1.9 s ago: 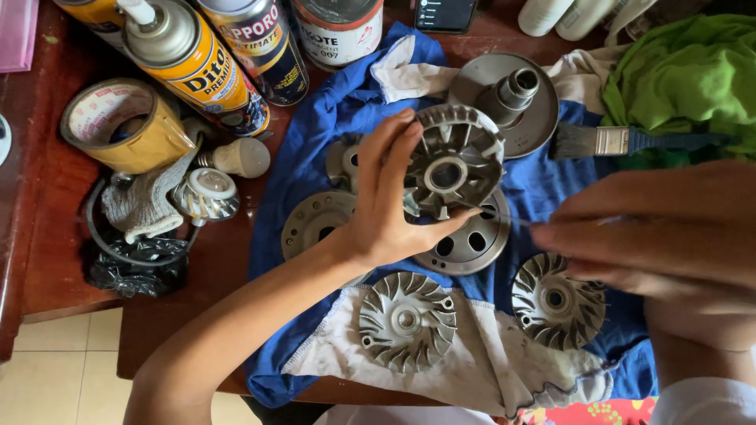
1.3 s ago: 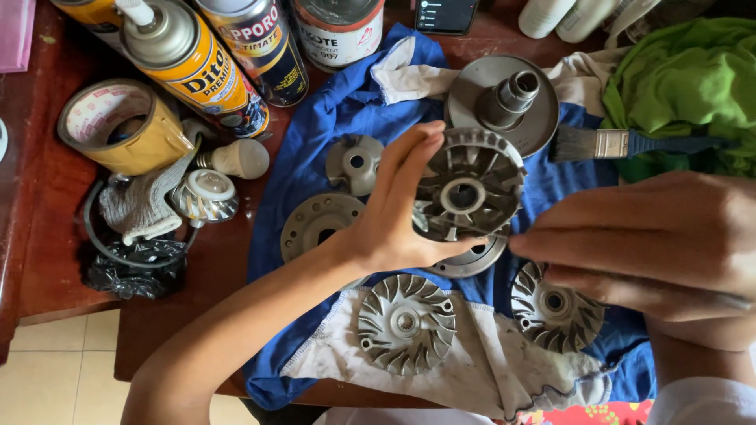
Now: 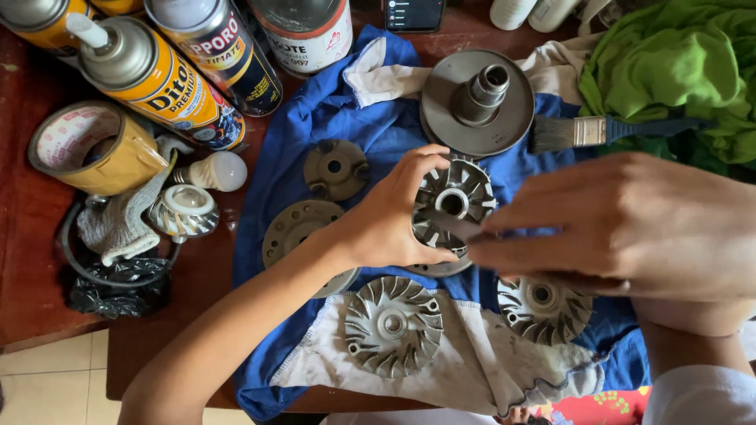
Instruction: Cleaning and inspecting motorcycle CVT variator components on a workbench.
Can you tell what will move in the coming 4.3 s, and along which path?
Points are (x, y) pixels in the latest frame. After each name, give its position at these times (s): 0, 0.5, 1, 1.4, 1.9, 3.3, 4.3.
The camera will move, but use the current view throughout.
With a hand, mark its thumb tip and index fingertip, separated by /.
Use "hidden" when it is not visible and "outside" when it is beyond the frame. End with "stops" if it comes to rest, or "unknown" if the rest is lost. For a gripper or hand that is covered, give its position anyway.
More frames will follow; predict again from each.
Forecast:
thin flat metal file: (520, 250) (534, 259) (536, 248) (533, 239) (530, 230) (529, 229) (539, 219)
left hand: (446, 255)/(446, 162) (443, 254)/(450, 161) (445, 257)/(451, 160) (446, 255)/(450, 158) (447, 254)/(449, 159) (412, 73)/(397, 13) (417, 258)/(443, 148)
right hand: (542, 266)/(481, 254) (512, 269)/(477, 245) (515, 259)/(469, 230) (512, 250)/(476, 226) (508, 248)/(467, 220) (507, 244)/(469, 217) (515, 240)/(474, 213)

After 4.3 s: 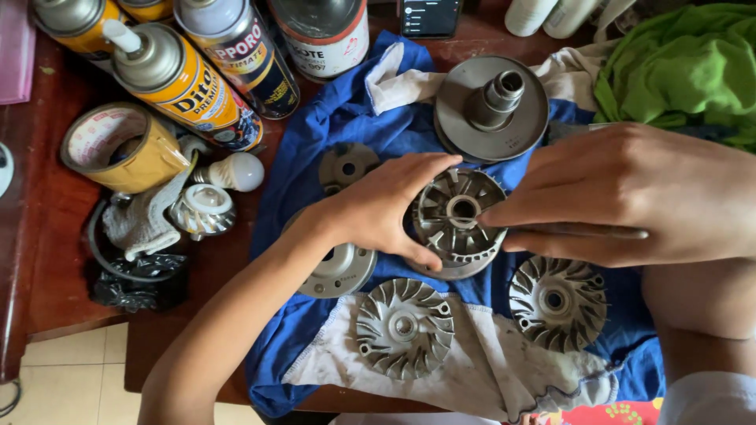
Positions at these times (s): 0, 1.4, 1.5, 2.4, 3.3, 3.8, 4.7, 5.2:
thin flat metal file: (555, 228) (532, 256) (535, 258) (546, 246) (550, 274) (552, 271) (545, 276) (530, 282)
left hand: (432, 264)/(460, 156) (429, 261)/(463, 164) (432, 261)/(464, 165) (426, 262)/(466, 161) (424, 262)/(476, 180) stops
right hand: (531, 248)/(490, 221) (520, 262)/(482, 262) (549, 270)/(486, 266) (566, 264)/(503, 260) (535, 311)/(495, 277) (559, 304)/(509, 288) (528, 287)/(488, 279) (532, 299)/(490, 279)

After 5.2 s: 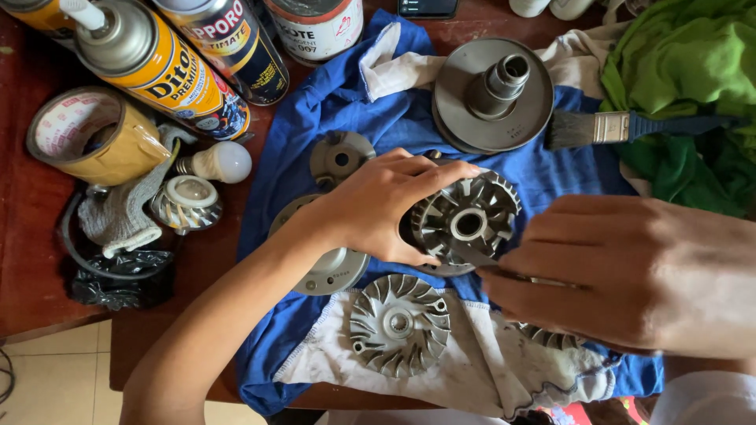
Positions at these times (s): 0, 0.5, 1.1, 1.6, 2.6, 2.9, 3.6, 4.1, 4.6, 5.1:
ribbed metal variator pulley: (467, 220) (469, 220) (468, 219) (469, 220) (462, 192) stops
thin flat metal file: (537, 286) (582, 280) (568, 274) (575, 284) (587, 264) (596, 263) (585, 258) stops
left hand: (426, 257)/(477, 170) (428, 261)/(477, 169) (427, 260)/(478, 168) (429, 260)/(475, 171) (428, 237)/(453, 142) stops
right hand: (538, 303)/(494, 283) (541, 291)/(524, 261) (538, 295)/(512, 267) (540, 304)/(526, 278) (555, 284)/(564, 268) (535, 263)/(536, 256) (538, 275)/(548, 255) (547, 279)/(546, 258) (544, 283)/(545, 261) (612, 245)/(601, 178)

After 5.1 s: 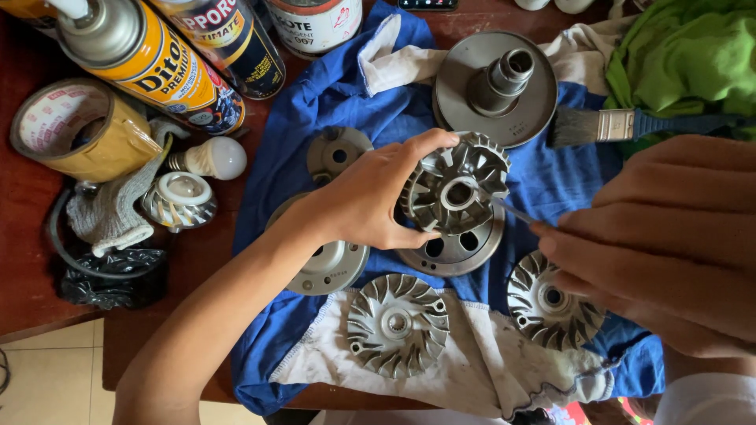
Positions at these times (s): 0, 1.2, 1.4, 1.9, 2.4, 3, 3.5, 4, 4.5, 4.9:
thin flat metal file: (581, 253) (577, 238) (568, 241) (579, 243) (584, 241) (577, 240) (575, 237) (561, 245) (580, 230) (583, 229)
right hand: (612, 239)/(602, 171) (579, 266)/(555, 234) (558, 307)/(540, 282) (549, 284)/(542, 262) (576, 291)/(549, 262) (568, 307)/(544, 275) (583, 301)/(556, 273) (557, 287)/(532, 270) (552, 260)/(537, 237) (584, 270)/(555, 241)

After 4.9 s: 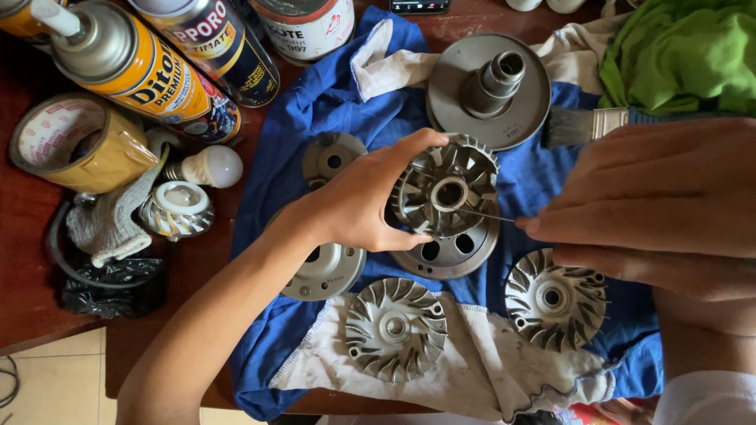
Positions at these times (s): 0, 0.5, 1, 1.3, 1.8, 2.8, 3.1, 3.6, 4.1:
thin flat metal file: (569, 230) (572, 229) (586, 213) (563, 212) (570, 211) (569, 211) (567, 211) (567, 214) (609, 222)
right hand: (572, 271)/(542, 242) (535, 259)/(524, 234) (582, 235)/(561, 219) (557, 241)/(538, 221) (570, 244)/(554, 214) (569, 239)/(549, 215) (561, 243)/(546, 220) (569, 251)/(546, 219) (538, 253)/(537, 216)

